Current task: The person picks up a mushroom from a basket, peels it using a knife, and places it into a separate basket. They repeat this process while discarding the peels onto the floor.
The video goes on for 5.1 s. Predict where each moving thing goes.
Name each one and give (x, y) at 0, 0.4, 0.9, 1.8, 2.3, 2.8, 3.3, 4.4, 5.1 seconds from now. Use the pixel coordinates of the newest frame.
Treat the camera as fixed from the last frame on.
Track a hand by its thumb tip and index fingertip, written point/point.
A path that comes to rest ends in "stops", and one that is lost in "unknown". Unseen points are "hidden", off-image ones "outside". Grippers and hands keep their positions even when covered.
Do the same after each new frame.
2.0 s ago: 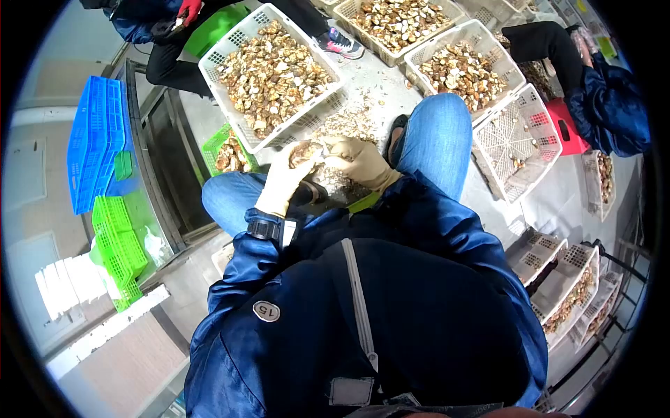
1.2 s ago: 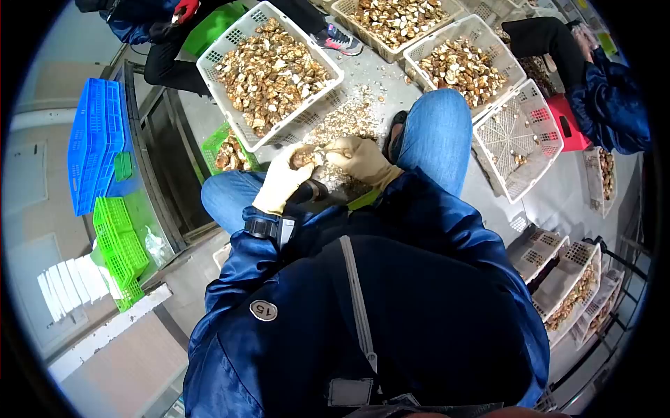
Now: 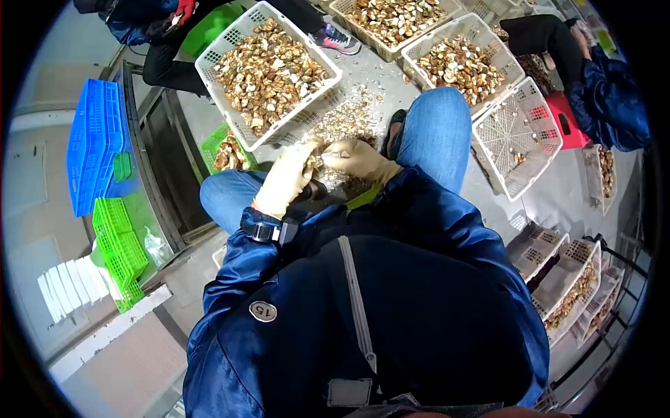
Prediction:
brown mushroom: (313, 161) (303, 156) (308, 159) (303, 153) (304, 153) (308, 152) (314, 153) (313, 158) (307, 141)
left hand: (312, 168)/(320, 140) (312, 162)/(307, 142) (311, 168)/(311, 151) (311, 161)/(310, 145) (309, 159)/(306, 142) (315, 162)/(308, 139) (320, 161)/(311, 131) (320, 167)/(315, 132) (310, 133)/(310, 129)
right hand: (326, 161)/(323, 160) (323, 156)/(321, 154) (328, 158)/(327, 156) (327, 156)/(327, 157) (334, 151)/(341, 156) (330, 149)/(329, 147) (329, 154)/(338, 157) (327, 152)/(322, 149) (339, 164)/(343, 164)

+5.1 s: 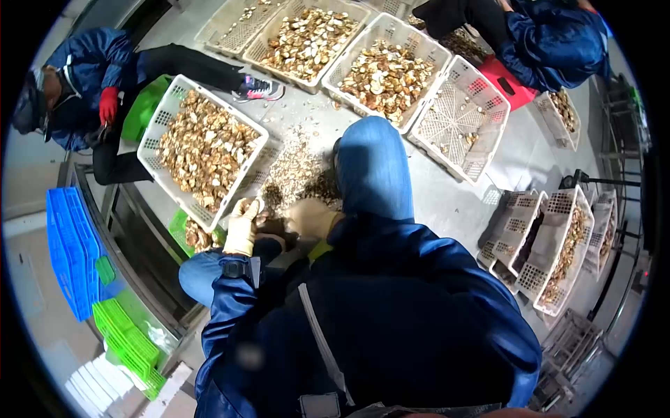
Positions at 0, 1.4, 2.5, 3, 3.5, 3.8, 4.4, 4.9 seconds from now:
brown mushroom: hidden hidden hidden hidden (222, 156) (208, 168) (219, 189) (256, 200)
left hand: (255, 202)/(254, 197) (231, 145)/(220, 146) (232, 145)/(232, 144) (229, 160)/(226, 156) (226, 161)/(223, 147) (207, 158)/(196, 152) (212, 177)/(214, 175) (256, 195)/(259, 189)
right hand: (289, 223)/(293, 221) (272, 228)/(277, 225) (273, 228)/(277, 227) (274, 233)/(279, 228) (280, 233)/(280, 229) (281, 230)/(283, 224) (287, 215)/(292, 209) (277, 188)/(278, 186)

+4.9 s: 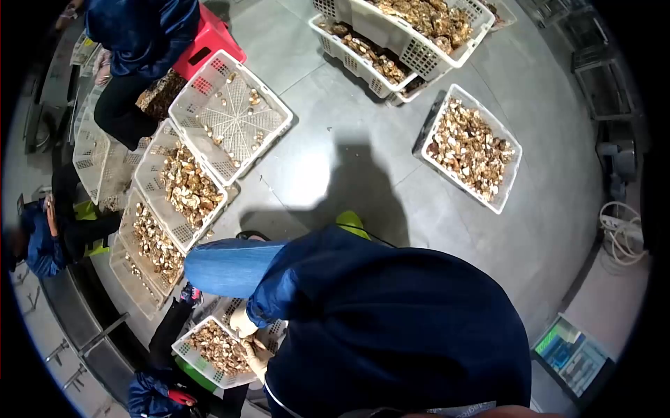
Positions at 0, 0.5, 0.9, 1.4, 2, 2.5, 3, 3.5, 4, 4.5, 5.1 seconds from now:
small peeling knife: hidden hidden hidden (235, 378) (248, 373) (241, 379) (237, 375) (241, 370) (247, 369) stops
brown mushroom: (251, 344) (254, 338) (240, 360) (244, 373) (250, 375) (250, 373) (251, 372) (252, 369) (254, 369) (250, 375) (254, 364)
left hand: (246, 344)/(246, 338) (250, 341)/(248, 332) (247, 364)/(237, 360) (249, 376)/(238, 373) (250, 377)/(243, 371) (256, 372)/(244, 371) (255, 371)/(244, 367) (260, 367)/(243, 367) (259, 368)/(244, 367) (255, 373)/(240, 375) (258, 369)/(252, 361)
right hand: (239, 335)/(240, 330) (233, 333)/(236, 327) (239, 355)/(238, 350) (242, 377)/(237, 375) (246, 372)/(250, 369) (244, 377)/(236, 374) (238, 376)/(235, 371) (244, 372)/(242, 365) (246, 371)/(248, 364) stops

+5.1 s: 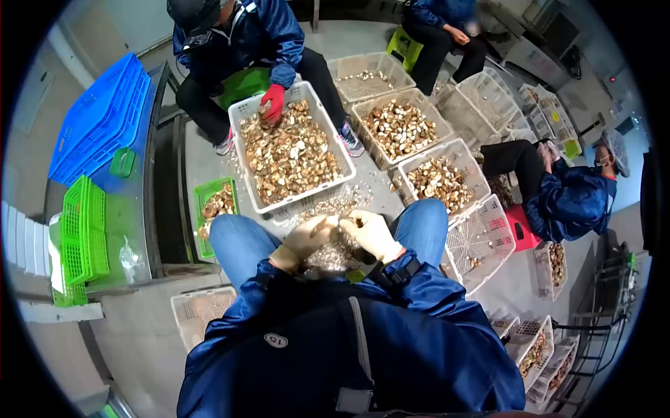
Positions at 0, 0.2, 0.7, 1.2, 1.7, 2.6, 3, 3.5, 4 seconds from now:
left hand: (327, 230)/(327, 219) (327, 228)/(332, 217) (324, 224)/(331, 217) (325, 231)/(334, 212) (332, 227)/(332, 237) (328, 223)/(329, 220) (326, 213)/(332, 225) (327, 225)/(328, 218) (318, 207)/(333, 216)

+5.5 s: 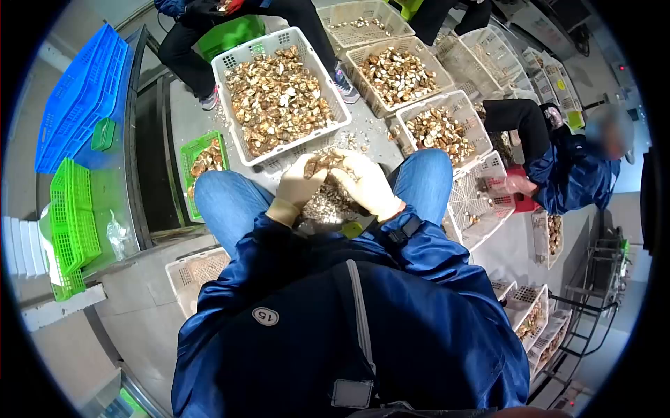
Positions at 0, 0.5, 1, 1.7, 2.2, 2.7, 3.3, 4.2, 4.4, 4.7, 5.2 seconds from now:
small peeling knife: (333, 163) (336, 164) (332, 166) (340, 159) (338, 158) (341, 164) (343, 162) (314, 193) stops
left hand: (320, 178)/(319, 160) (320, 176)/(320, 158) (317, 168)/(324, 162) (317, 170)/(324, 153) (325, 170)/(328, 156) (326, 172)/(329, 160) (296, 161)/(303, 155) (281, 107)/(279, 101) (289, 86)/(288, 80) (295, 99)/(290, 90) (293, 102)/(292, 97)
right hand: (336, 173)/(338, 162) (338, 172)/(340, 165) (337, 175)/(338, 177) (342, 165)/(336, 167) (345, 167)/(345, 157) (344, 172)/(342, 171) (346, 166)/(349, 170) (320, 194)/(321, 194) stops

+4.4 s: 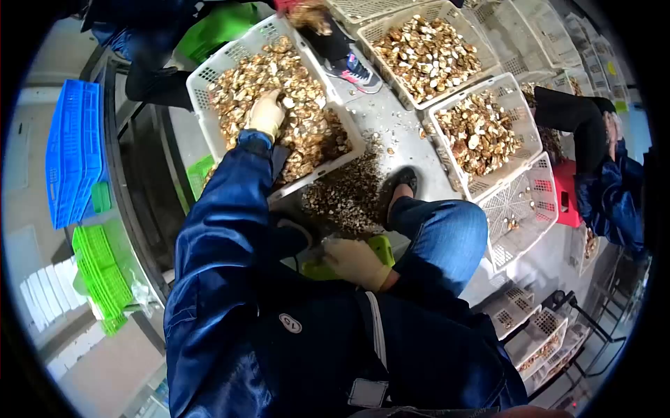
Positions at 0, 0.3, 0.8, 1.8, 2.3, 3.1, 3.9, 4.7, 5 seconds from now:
small peeling knife: (319, 254) (322, 253) (318, 257) (318, 254) (332, 261) (339, 240) (345, 256) hidden hidden
brown mushroom: hidden hidden (285, 122) (305, 245) (317, 257) (309, 254) (316, 249) (313, 218) (321, 198)
left hand: (280, 102)/(279, 91) (294, 114)/(285, 102) (287, 126)/(286, 116) (313, 260)/(302, 231) (321, 267)/(320, 241) (326, 267)/(314, 235) (327, 266)/(318, 238) (302, 214)/(310, 204) (308, 179)/(322, 187)
right hand: (326, 257)/(329, 251) (325, 256)/(329, 252) (325, 261)/(329, 257) (325, 259)/(330, 253) (341, 268)/(341, 262) (348, 251)/(344, 241) (344, 265)/(338, 257) (352, 239)/(354, 235) (348, 240)/(352, 239)

